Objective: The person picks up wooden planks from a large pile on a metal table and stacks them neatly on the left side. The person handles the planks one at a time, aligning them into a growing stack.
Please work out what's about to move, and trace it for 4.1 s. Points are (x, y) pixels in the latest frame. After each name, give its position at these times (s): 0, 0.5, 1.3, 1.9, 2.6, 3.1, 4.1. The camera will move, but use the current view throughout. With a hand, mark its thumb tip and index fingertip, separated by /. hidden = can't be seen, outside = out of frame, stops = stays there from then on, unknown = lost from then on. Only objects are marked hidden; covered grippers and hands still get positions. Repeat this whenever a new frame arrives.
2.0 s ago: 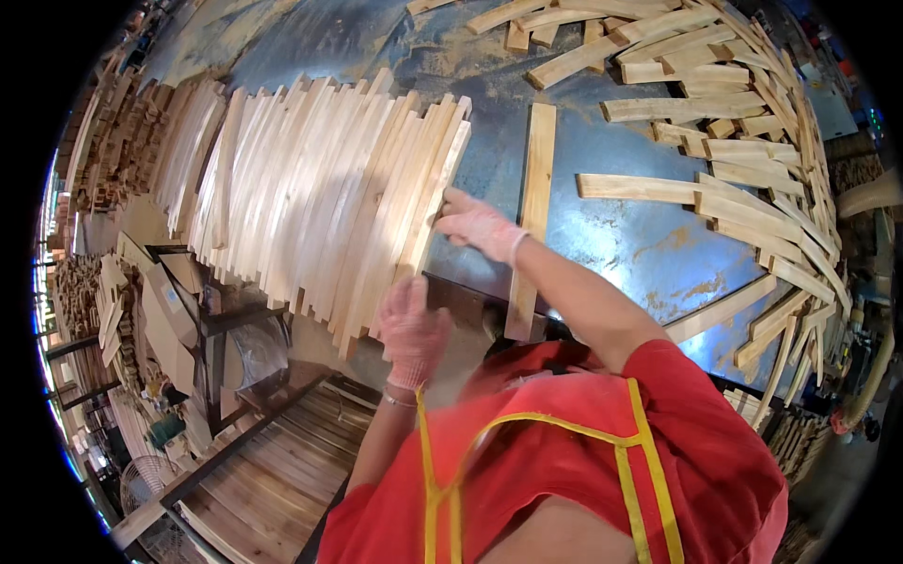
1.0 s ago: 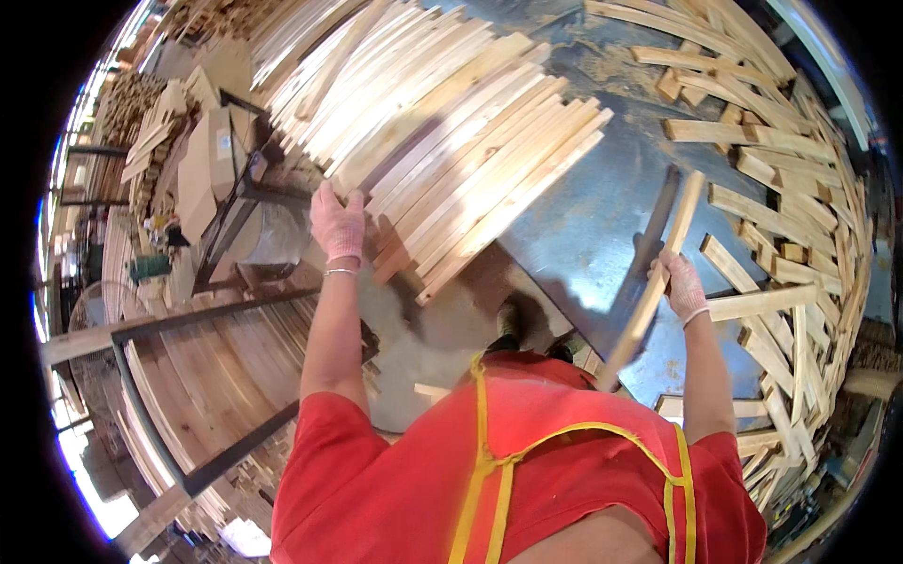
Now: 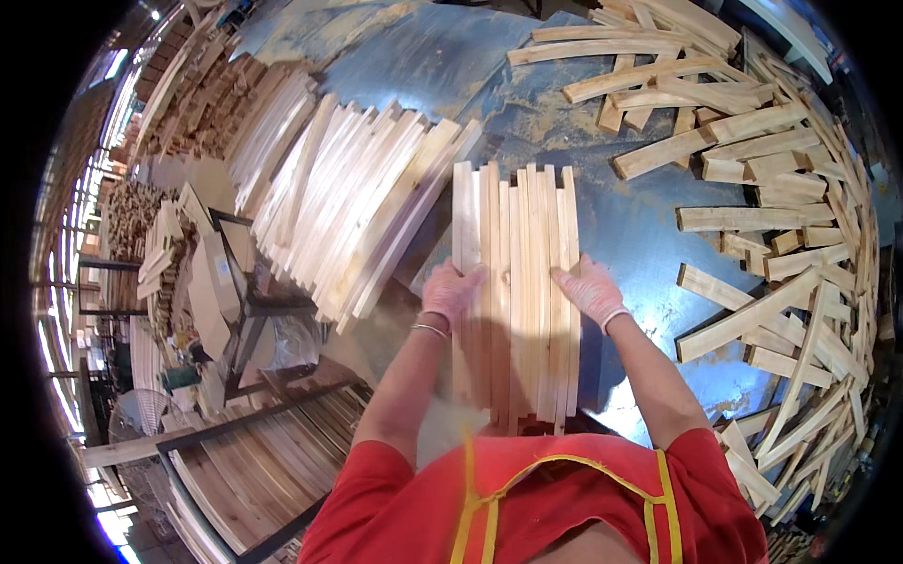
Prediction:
bundle of wooden planks: (515, 293) (580, 196) (492, 266) (454, 247) stops
pale wooden plank: (748, 317) (748, 317) (748, 317) (740, 325) (645, 303) (515, 284) hidden
pale wooden plank: (800, 367) (800, 367) (800, 367) (800, 367) (755, 296) (504, 292) hidden
left hand: (474, 273)/(456, 268) (524, 190)/(513, 159) (426, 271)/(434, 257) (560, 378)/(579, 339) (559, 361)/(558, 322) (463, 380)/(453, 359) (565, 418)/(570, 387)
right hand: (556, 272)/(586, 256) (630, 229)/(660, 201) (537, 326)/(549, 306) (705, 315)/(745, 318) (738, 329)/(753, 306) (503, 331)/(520, 326) (755, 370)/(779, 361)

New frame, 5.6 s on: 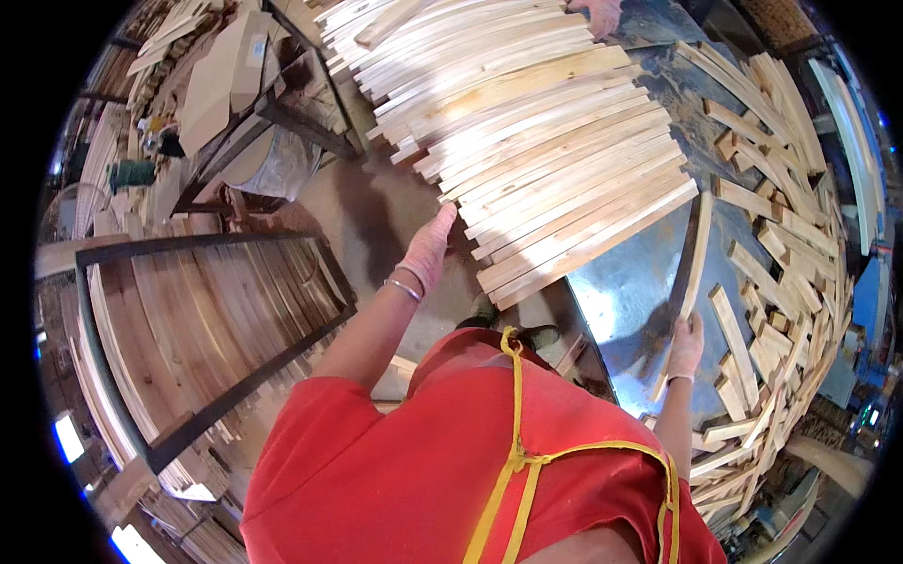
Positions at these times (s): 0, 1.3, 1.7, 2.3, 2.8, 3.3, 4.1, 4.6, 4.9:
pale wooden plank: hidden (674, 401) (631, 390) (660, 261) (639, 231) hidden hidden hidden hidden
pale wooden plank: hidden (784, 375) (767, 363) (674, 299) (693, 317) (680, 300) (605, 248) (629, 246) hidden
pale wooden plank: hidden hidden hidden hidden hidden hidden (680, 490) (661, 269) (670, 278)
left hand: (456, 208)/(457, 218) (619, 341)/(657, 318) (591, 357)/(612, 334) (614, 320)/(610, 315) (572, 306)/(600, 266) (625, 269)/(649, 243) (521, 311)/(524, 285) (551, 318)/(565, 273) (557, 295)/(575, 256)
right hand: (680, 319)/(692, 312) (669, 394)/(686, 383) (751, 383)/(766, 383) (614, 336)/(623, 316) (641, 297)/(639, 285) (707, 464)/(709, 477) (681, 483)/(677, 485) (625, 281)/(626, 276) (699, 281)/(715, 275)

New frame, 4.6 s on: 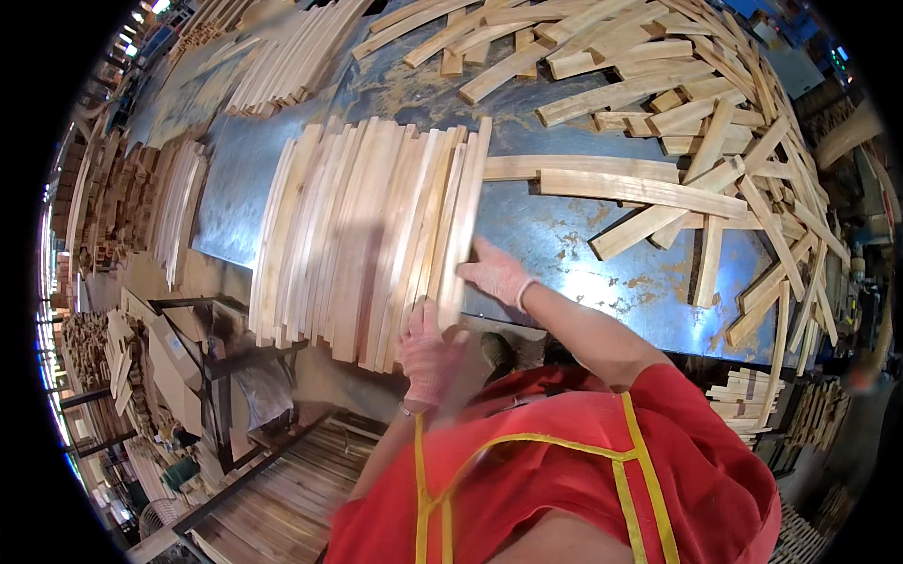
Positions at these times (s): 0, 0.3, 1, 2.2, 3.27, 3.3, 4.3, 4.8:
pale wooden plank: (578, 166) (578, 166) (578, 166) (525, 211) hidden hidden hidden hidden
pale wooden plank: (642, 190) (653, 192) (668, 270) (451, 232) hidden hidden hidden hidden
pale wooden plank: hidden hidden hidden (710, 180) (654, 214) (648, 218) (611, 222) (495, 265)
pale wooden plank: hidden hidden hidden (675, 256) (675, 256) (675, 256) (705, 187) (506, 255)
left hand: (457, 339)/(427, 304) (449, 318)/(424, 285) (577, 331)/(580, 285) (453, 322)/(434, 283) (385, 293)/(364, 272) (402, 293)/(382, 268) (575, 296)/(562, 272) (474, 305)/(489, 309)
right hand: (469, 259)/(477, 250) (536, 176)/(549, 153) (710, 236)/(715, 238) (593, 253)/(603, 222) (614, 260)/(630, 242) (608, 267)/(622, 249) (692, 200)/(708, 196) (508, 280)/(516, 258)

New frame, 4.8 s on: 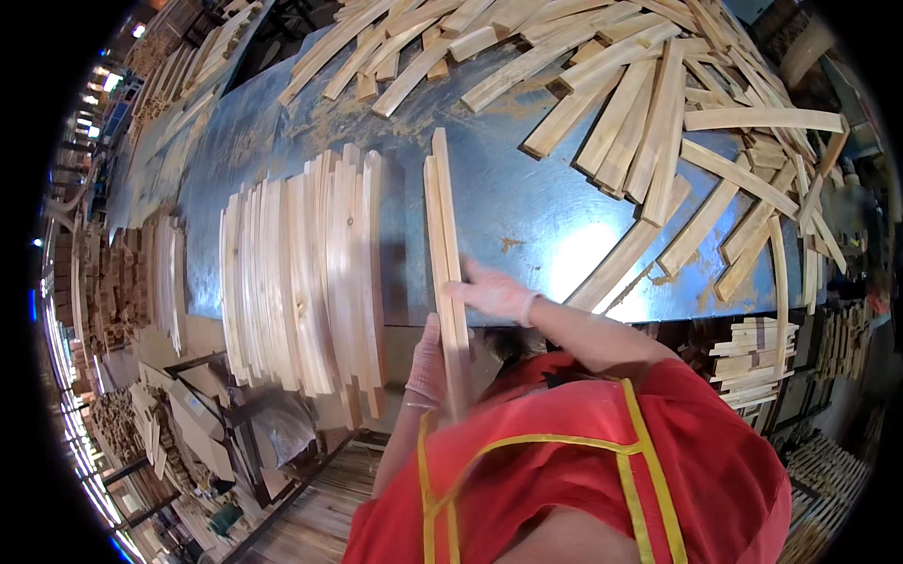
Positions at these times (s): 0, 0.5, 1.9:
pale wooden plank: (439, 275) (371, 262) hidden
pale wooden plank: (451, 261) (388, 265) hidden
pair of wooden planks: (660, 134) (660, 134) (427, 234)
left hand: (429, 317)/(450, 316) (439, 332)/(414, 304) (426, 326)/(400, 300)
right hand: (454, 287)/(465, 261) (477, 217)/(486, 202) (622, 256)/(635, 240)

